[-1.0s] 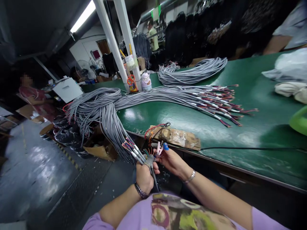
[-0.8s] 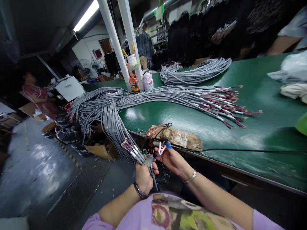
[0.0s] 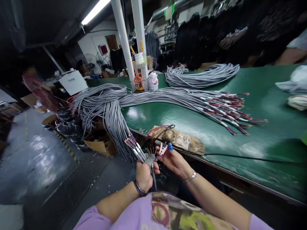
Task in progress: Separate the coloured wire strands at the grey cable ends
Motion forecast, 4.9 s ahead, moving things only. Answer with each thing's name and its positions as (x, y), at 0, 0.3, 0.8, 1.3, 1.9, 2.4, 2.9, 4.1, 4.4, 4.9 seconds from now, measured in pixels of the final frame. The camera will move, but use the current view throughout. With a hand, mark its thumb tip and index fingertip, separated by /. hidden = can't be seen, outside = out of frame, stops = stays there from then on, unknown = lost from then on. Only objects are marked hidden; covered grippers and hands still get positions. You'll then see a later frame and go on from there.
bunch of grey cables with coloured wire ends: (140, 154) (141, 154) (139, 159) (151, 169) (145, 158) (147, 158) (145, 162) (143, 156) (146, 155) (144, 157)
left hand: (153, 153)/(153, 158) (155, 153)/(155, 160) (153, 159)/(154, 166) (164, 172)/(162, 183) (160, 161)/(159, 167) (162, 160)/(161, 166) (157, 164)/(159, 173) (158, 159)/(158, 164) (160, 159)/(159, 163) (159, 161)/(158, 166)
right hand: (167, 143)/(161, 146) (167, 143)/(162, 145) (171, 148)/(164, 152) (158, 166)/(162, 169) (165, 143)/(159, 148) (166, 144)/(160, 149) (164, 170)/(164, 172) (167, 144)/(160, 150) (167, 143)/(159, 147) (169, 142)/(160, 148)

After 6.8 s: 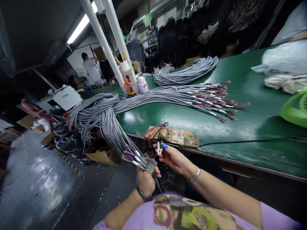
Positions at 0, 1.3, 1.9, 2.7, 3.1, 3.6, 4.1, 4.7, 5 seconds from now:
bunch of grey cables with coloured wire ends: (141, 161) (142, 163) (150, 164) (156, 194) (105, 186) (115, 181) (145, 168) (148, 169) (152, 171)
single grey cable with white sleeve: hidden hidden hidden hidden (157, 198) (155, 197) (163, 188) hidden hidden
left hand: (153, 159)/(156, 167) (155, 163)/(158, 167) (163, 165)/(169, 169) (170, 199)/(166, 190) (114, 178)/(119, 179) (127, 175)/(132, 173) (158, 168)/(161, 167) (161, 169)/(158, 174) (165, 173)/(161, 176)
right hand: (162, 144)/(157, 147) (169, 153)/(166, 155) (190, 163)/(188, 163) (167, 191)/(165, 190) (161, 176)/(159, 177) (159, 178)/(158, 182) (159, 180)/(162, 189) (161, 168)/(162, 170) (158, 168)/(162, 169)

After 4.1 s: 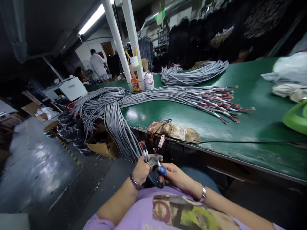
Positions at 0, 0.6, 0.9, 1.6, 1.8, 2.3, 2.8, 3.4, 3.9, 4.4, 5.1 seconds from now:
bunch of grey cables with coloured wire ends: (146, 157) (148, 158) (152, 161) (145, 156) (145, 156) (149, 159) (149, 160) (145, 158) (144, 157) (143, 156) (145, 158)
left hand: (158, 157)/(161, 157) (161, 159)/(157, 164) (164, 164)/(161, 166) (157, 154)/(159, 161) (157, 154)/(157, 160) (161, 159)/(160, 167) (162, 160)/(161, 170) (158, 156)/(157, 164) (157, 156)/(157, 163) (156, 156)/(155, 162) (159, 160)/(158, 167)
right hand: (159, 168)/(160, 177) (161, 158)/(162, 161) (159, 158)/(162, 160) (160, 153)/(162, 158) (160, 154)/(162, 158) (157, 153)/(157, 157) (158, 156)/(157, 159) (159, 155)/(158, 156) (159, 154)/(160, 157) (159, 152)/(161, 156) (159, 155)/(160, 152)

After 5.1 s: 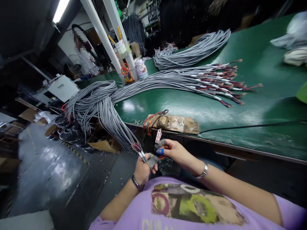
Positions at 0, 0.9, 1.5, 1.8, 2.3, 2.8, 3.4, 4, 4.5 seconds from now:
bunch of grey cables with coloured wire ends: (143, 157) (143, 145) (142, 149) (140, 148) (143, 143) (141, 152) (143, 146) (140, 153) (143, 148)
left hand: (158, 157)/(157, 163) (155, 147)/(155, 152) (156, 151)/(155, 156) (154, 150)/(154, 157) (156, 148)/(156, 151) (156, 151)/(156, 157) (157, 146)/(157, 152) (155, 151)/(155, 157) (157, 147)/(158, 153)
right hand: (156, 152)/(158, 148) (162, 130)/(156, 137) (164, 130)/(159, 137) (161, 132)/(156, 136) (160, 131)/(157, 136) (162, 132)/(157, 137) (159, 131)/(156, 135) stops

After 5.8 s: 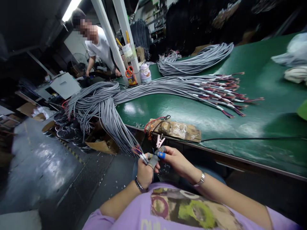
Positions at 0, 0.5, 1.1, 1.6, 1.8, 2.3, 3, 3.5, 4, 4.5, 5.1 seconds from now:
bunch of grey cables with coloured wire ends: (144, 158) (143, 157) (138, 156) (143, 151) (144, 151) (142, 158) (143, 152) (140, 156) (143, 154) (148, 162) (146, 158)
left hand: (157, 156)/(157, 162) (157, 155)/(156, 162) (152, 154)/(152, 159) (157, 151)/(157, 156) (158, 152)/(158, 157) (157, 155)/(157, 162) (158, 151)/(157, 158) (154, 154)/(155, 159) (157, 151)/(156, 158) (163, 161)/(161, 167) (161, 157)/(160, 163)
right hand: (159, 154)/(160, 156) (158, 154)/(160, 156) (166, 146)/(161, 152) (164, 136)/(157, 141) (163, 136)/(158, 141) (162, 138)/(159, 142) (162, 134)/(158, 139) (163, 137)/(157, 141) (162, 135)/(158, 141) (158, 157)/(162, 158) (162, 157)/(163, 159)

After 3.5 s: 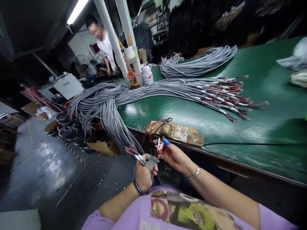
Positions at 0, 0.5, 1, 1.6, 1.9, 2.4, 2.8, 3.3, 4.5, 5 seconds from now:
bunch of grey cables with coloured wire ends: (141, 158) (144, 156) (149, 164) (147, 160) (148, 162) (147, 163) (148, 162) (142, 161) (147, 163) (145, 163)
left hand: (155, 157)/(156, 162) (158, 154)/(157, 161) (164, 164)/(161, 170) (161, 160)/(161, 166) (162, 162)/(162, 168) (160, 162)/(159, 168) (160, 160)/(160, 166) (155, 158)/(156, 163) (158, 161)/(158, 167) (157, 159)/(157, 166)
right hand: (164, 140)/(158, 144) (163, 138)/(159, 143) (159, 160)/(162, 161) (163, 160)/(164, 162) (160, 157)/(160, 160) (158, 159)/(160, 162) (159, 155)/(161, 161) (158, 156)/(162, 161) (156, 157)/(159, 161) (157, 157)/(159, 162)

